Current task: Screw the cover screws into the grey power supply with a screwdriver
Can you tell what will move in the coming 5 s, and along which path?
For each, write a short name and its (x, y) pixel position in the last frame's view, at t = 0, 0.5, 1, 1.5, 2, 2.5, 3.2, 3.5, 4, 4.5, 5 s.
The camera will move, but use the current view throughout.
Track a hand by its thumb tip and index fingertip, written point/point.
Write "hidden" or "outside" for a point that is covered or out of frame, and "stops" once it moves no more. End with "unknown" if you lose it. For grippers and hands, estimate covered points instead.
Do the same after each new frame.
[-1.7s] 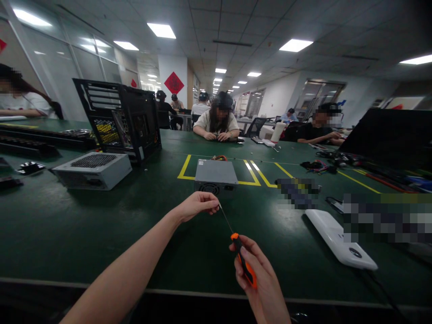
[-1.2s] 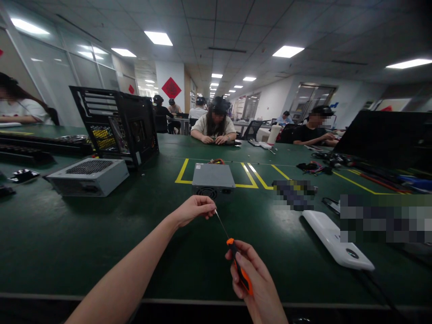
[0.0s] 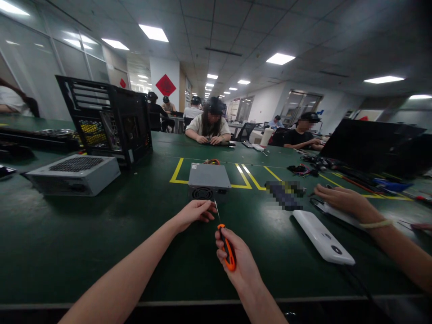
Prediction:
orange and black screwdriver: (225, 239) (221, 246) (226, 238) (225, 225) (223, 223) (223, 228) (221, 236) (229, 235) (233, 240) (238, 242) (238, 247)
small silver screw: (215, 201) (211, 201) (217, 201) (219, 192) hidden hidden hidden hidden hidden hidden hidden
left hand: (212, 202)/(218, 207) (213, 200)/(215, 207) (211, 199)/(216, 202) (210, 198)/(214, 201) (210, 198)/(214, 201) (209, 198)/(214, 201) (208, 202)/(210, 200) (204, 201)/(207, 197) (194, 197)/(199, 193) (186, 222)/(183, 217) (195, 209)/(194, 209)
right hand: (222, 227)/(222, 228) (218, 234)/(218, 235) (222, 227)/(223, 228) (222, 217)/(223, 217) (221, 214)/(220, 214) (219, 219)/(219, 219) (218, 226)/(219, 226) (227, 229)/(226, 229) (234, 232)/(230, 230) (239, 237)/(236, 234) (237, 243)/(234, 235)

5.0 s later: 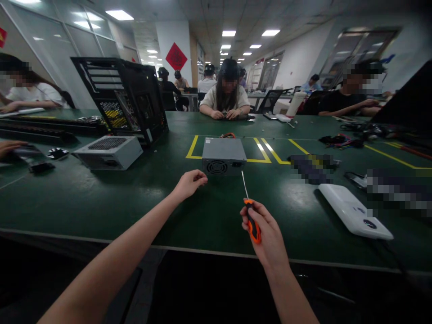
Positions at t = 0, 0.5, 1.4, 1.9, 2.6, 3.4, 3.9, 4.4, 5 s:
orange and black screwdriver: (250, 212) (246, 218) (246, 219) (238, 198) (234, 192) (239, 192) stops
small silver screw: hidden (234, 177) (234, 181) (231, 168) (230, 168) hidden hidden hidden hidden
left hand: (210, 179)/(209, 180) (231, 174)/(232, 165) (232, 179)/(233, 170) (227, 176)/(230, 176) (226, 176)/(230, 175) (230, 180)/(233, 180) (233, 175)/(236, 179) (231, 171)/(233, 175) (227, 167)/(234, 157)
right hand: (250, 208)/(247, 202) (246, 214)/(241, 208) (244, 212)/(241, 210) (236, 192)/(236, 190) (233, 186)/(233, 184) (238, 186)/(233, 186) (237, 185)/(230, 186) (239, 186)/(233, 186) (238, 188)/(233, 188)

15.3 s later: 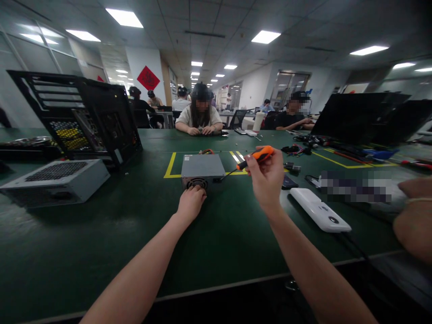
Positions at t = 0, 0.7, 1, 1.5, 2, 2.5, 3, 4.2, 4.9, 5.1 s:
orange and black screwdriver: (248, 162) (246, 180) (249, 182) (244, 183) (239, 182) (246, 200) (224, 221) (231, 211) stops
small silver screw: hidden (219, 197) (221, 198) (220, 198) (217, 198) (216, 198) (215, 197) (223, 181) (223, 179) hidden
left hand: (205, 197)/(205, 197) (218, 199)/(218, 198) (219, 201)/(220, 200) (219, 200)/(220, 200) (217, 199)/(217, 197) (213, 189)/(217, 193) (212, 186)/(217, 194) (211, 188)/(217, 193) (213, 185)/(219, 189) (215, 177)/(225, 185)
right hand: (250, 160)/(258, 153) (246, 177)/(256, 168) (250, 177)/(258, 169) (243, 180)/(252, 170) (235, 180)/(244, 170) (243, 208)/(243, 201) (225, 230)/(223, 232) (229, 225)/(226, 215) stops

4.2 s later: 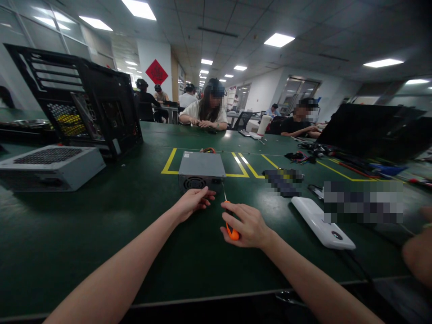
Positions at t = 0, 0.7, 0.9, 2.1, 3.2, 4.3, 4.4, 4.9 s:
left hand: (209, 188)/(215, 194) (211, 185)/(218, 190) (214, 176)/(224, 186) (215, 180)/(225, 184) (218, 195)/(217, 185) (221, 198)/(219, 183) stops
right hand: (225, 229)/(223, 219) (225, 228)/(222, 218) (225, 231)/(222, 220) (227, 227)/(224, 217) (225, 225)/(228, 217) (226, 221)/(229, 215) stops

